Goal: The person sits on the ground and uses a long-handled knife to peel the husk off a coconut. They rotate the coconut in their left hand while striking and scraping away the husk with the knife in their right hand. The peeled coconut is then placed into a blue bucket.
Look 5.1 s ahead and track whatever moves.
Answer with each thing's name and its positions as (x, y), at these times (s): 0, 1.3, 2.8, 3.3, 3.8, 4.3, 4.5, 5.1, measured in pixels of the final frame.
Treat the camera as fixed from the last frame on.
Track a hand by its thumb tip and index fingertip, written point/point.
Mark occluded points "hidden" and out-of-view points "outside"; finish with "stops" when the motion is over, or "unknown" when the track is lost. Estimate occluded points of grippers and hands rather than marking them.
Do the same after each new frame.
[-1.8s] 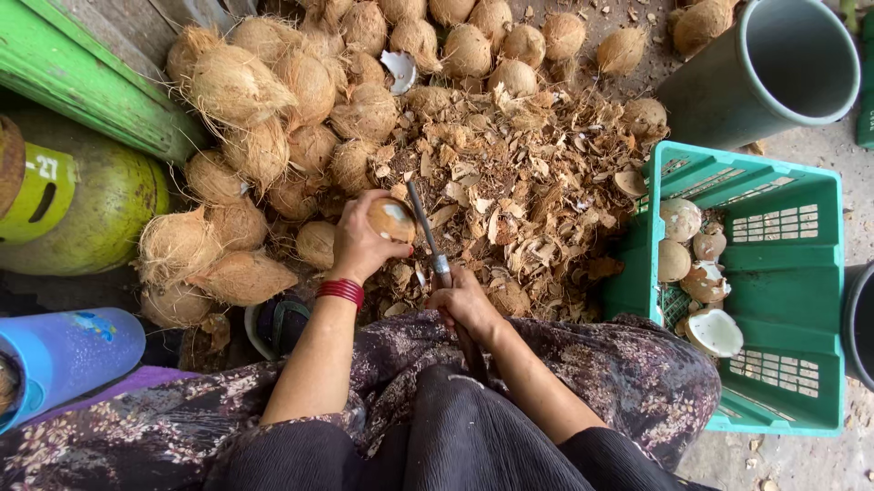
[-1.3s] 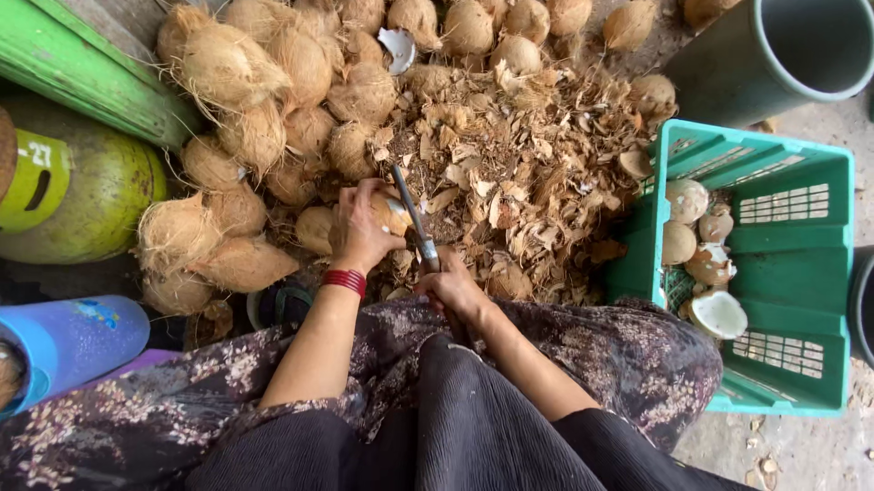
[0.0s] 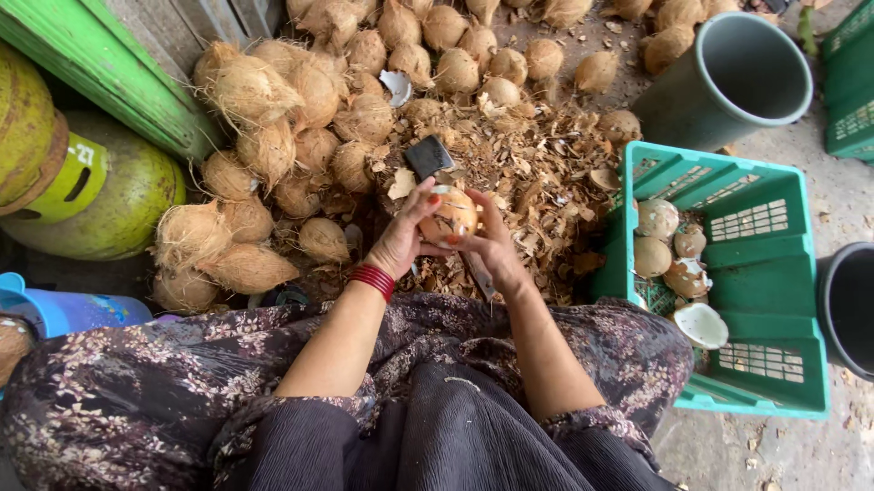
long-handled knife: (457, 225) (457, 225) (497, 134) (412, 146) (406, 137) (395, 135) (394, 140) (399, 130)
peeled orange-brown coconut: (447, 215) (705, 217) stops
large hairy coconut: (250, 90) (250, 90) (250, 90) (260, 70) (269, 50) (293, 161) (296, 185) (291, 188)
hairy brown coconut: (266, 150) (266, 150) (266, 150) (266, 150) (281, 183) (294, 215) (303, 238) (315, 253)
left hand: (430, 203)/(437, 176) (424, 382)/(463, 373) (321, 248)/(315, 228) (296, 227)/(295, 214) (303, 86)/(276, 13) (317, 185)/(254, 195) (328, 198)/(270, 202) (320, 193)/(295, 142)
right hand: (448, 241)/(469, 189) (615, 313)/(619, 311) (508, 208)/(512, 208) (456, 233)/(458, 234) (451, 238)/(453, 237) (442, 231)/(446, 231) stops

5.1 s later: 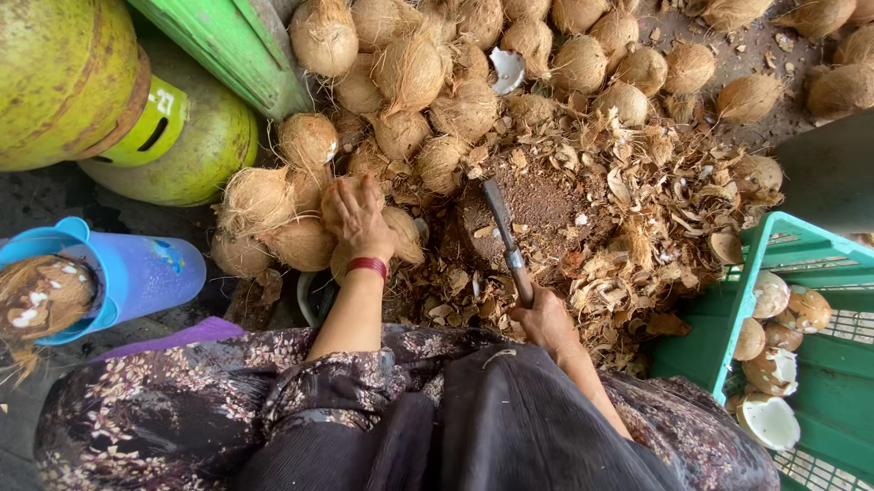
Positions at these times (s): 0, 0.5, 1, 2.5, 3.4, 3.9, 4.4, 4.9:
long-handled knife: (513, 258) (525, 260) (525, 265) (650, 382) (543, 364) (701, 426) (597, 352) (600, 361)
husked coconut with pointed tuft: (410, 75) (421, 72) (413, 113) (481, 245) (457, 250) (462, 220) (445, 233) (455, 232)
left hand: (382, 230)/(367, 170) (437, 111)/(393, 56) (430, 132)/(398, 90) (488, 301)/(494, 237) (480, 311)/(471, 246) (466, 234)/(420, 231) (448, 236)/(434, 238) (480, 240)/(465, 216)
right hand: (513, 312)/(518, 309) (522, 313)/(528, 309) (524, 312)/(526, 299) (552, 378)/(556, 382) (505, 365)/(503, 360) (577, 372)/(581, 382) (524, 343)/(531, 349) (559, 358)/(557, 353)

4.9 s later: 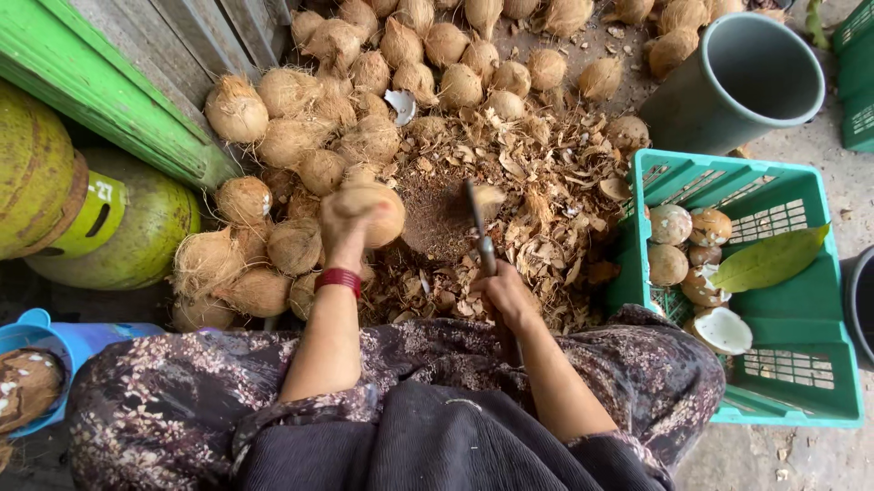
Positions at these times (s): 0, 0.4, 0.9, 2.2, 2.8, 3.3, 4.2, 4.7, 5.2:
long-handled knife: (485, 247) (450, 267) (430, 266) (466, 256) (493, 249) (494, 248) (477, 259) (461, 261) (458, 245)
husked coconut with pointed tuft: (371, 215) (395, 222) (384, 220) (421, 211) (409, 214) (411, 206) (409, 220) (407, 213) (402, 211)
left hand: (368, 190)/(361, 185) (414, 255)/(395, 190) (401, 258)/(395, 194) (451, 230)/(426, 186) (422, 241)/(408, 186) (427, 246)/(412, 189) (426, 252)/(416, 194) (420, 252)/(405, 194) (425, 242)/(396, 186)
right hand: (478, 280)/(475, 276) (440, 310)/(442, 306) (429, 315)/(430, 309) (458, 289)/(457, 286) (462, 276)/(467, 283) (460, 274)/(468, 282) (451, 282)/(463, 285) (446, 289)/(451, 287) (450, 284)/(452, 278)

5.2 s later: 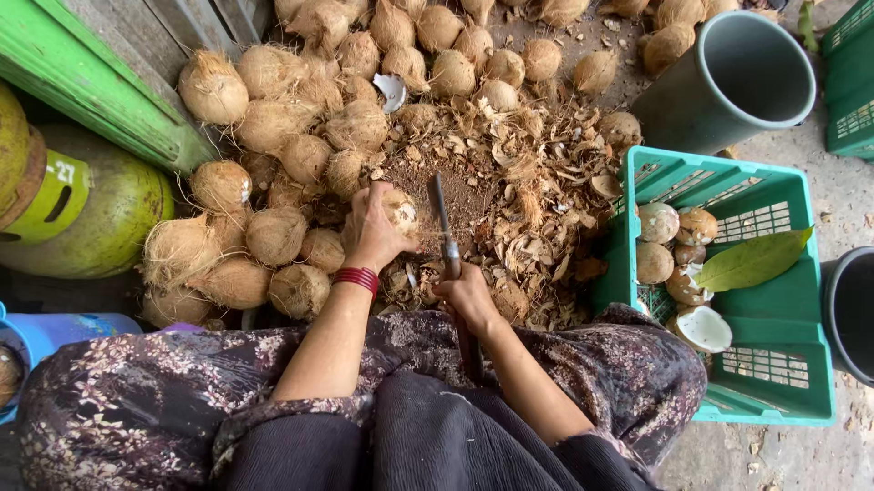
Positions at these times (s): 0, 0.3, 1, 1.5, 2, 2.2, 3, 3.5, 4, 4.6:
long-handled knife: (449, 250) (445, 261) (439, 263) (446, 257) (460, 245) (436, 261) (440, 253) (434, 248) (426, 271) (429, 255)
right hand: (440, 289)/(442, 283) (431, 284)/(434, 279) (428, 306)/(435, 299) (432, 289)/(437, 288) (435, 279)/(448, 283) (428, 298)/(434, 288) (430, 290)/(437, 281) (428, 292)/(436, 287) (418, 303)/(423, 292) (425, 303)/(430, 295)

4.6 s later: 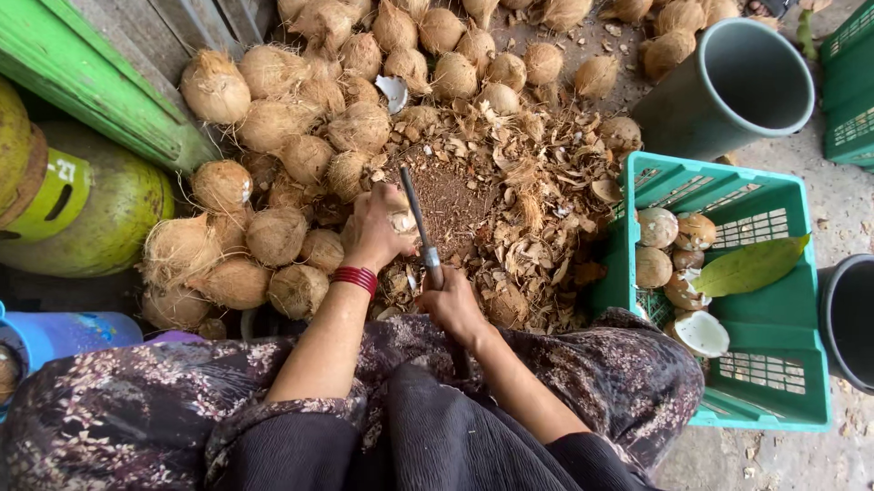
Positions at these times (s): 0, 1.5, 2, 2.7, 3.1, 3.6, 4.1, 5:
left hand: (413, 250)/(392, 189) (410, 251)/(389, 196) (408, 248)/(386, 195) (405, 249)/(375, 194) stops
right hand: (427, 304)/(431, 297) (422, 296)/(425, 286) (418, 304)/(422, 292) (420, 304)/(429, 297) (410, 310)/(420, 301) (423, 298)/(426, 292) stops

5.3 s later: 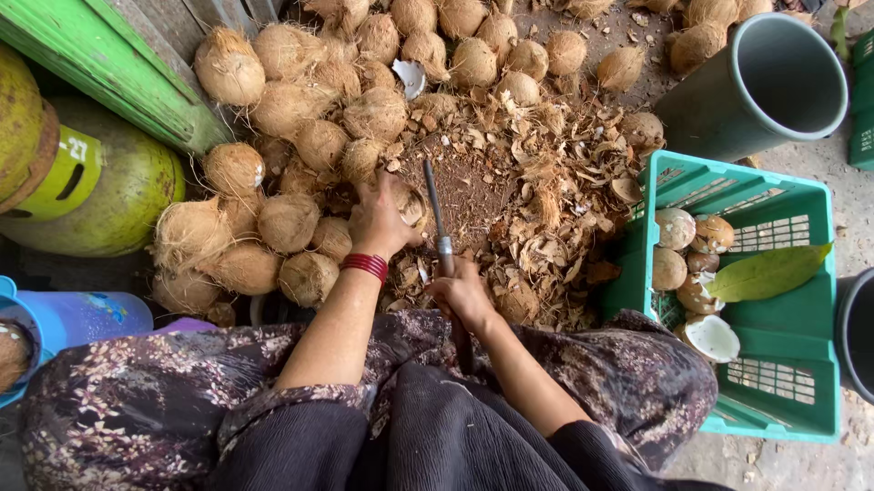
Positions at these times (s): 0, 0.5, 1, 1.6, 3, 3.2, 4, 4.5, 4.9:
left hand: (419, 241)/(390, 182) (412, 240)/(397, 182) (401, 240)/(401, 180) (407, 247)/(392, 170) (404, 246)/(400, 188) (405, 245)/(399, 179) (417, 247)/(406, 182) (414, 244)/(410, 187) (418, 249)/(415, 186)
right hand: (433, 290)/(443, 285) (433, 289)/(436, 286) (421, 285)/(426, 281) (423, 288)/(431, 282) (443, 277)/(450, 276) (429, 278)/(433, 274) (445, 282)/(453, 276) (446, 281)/(453, 273) (443, 285)/(447, 282)

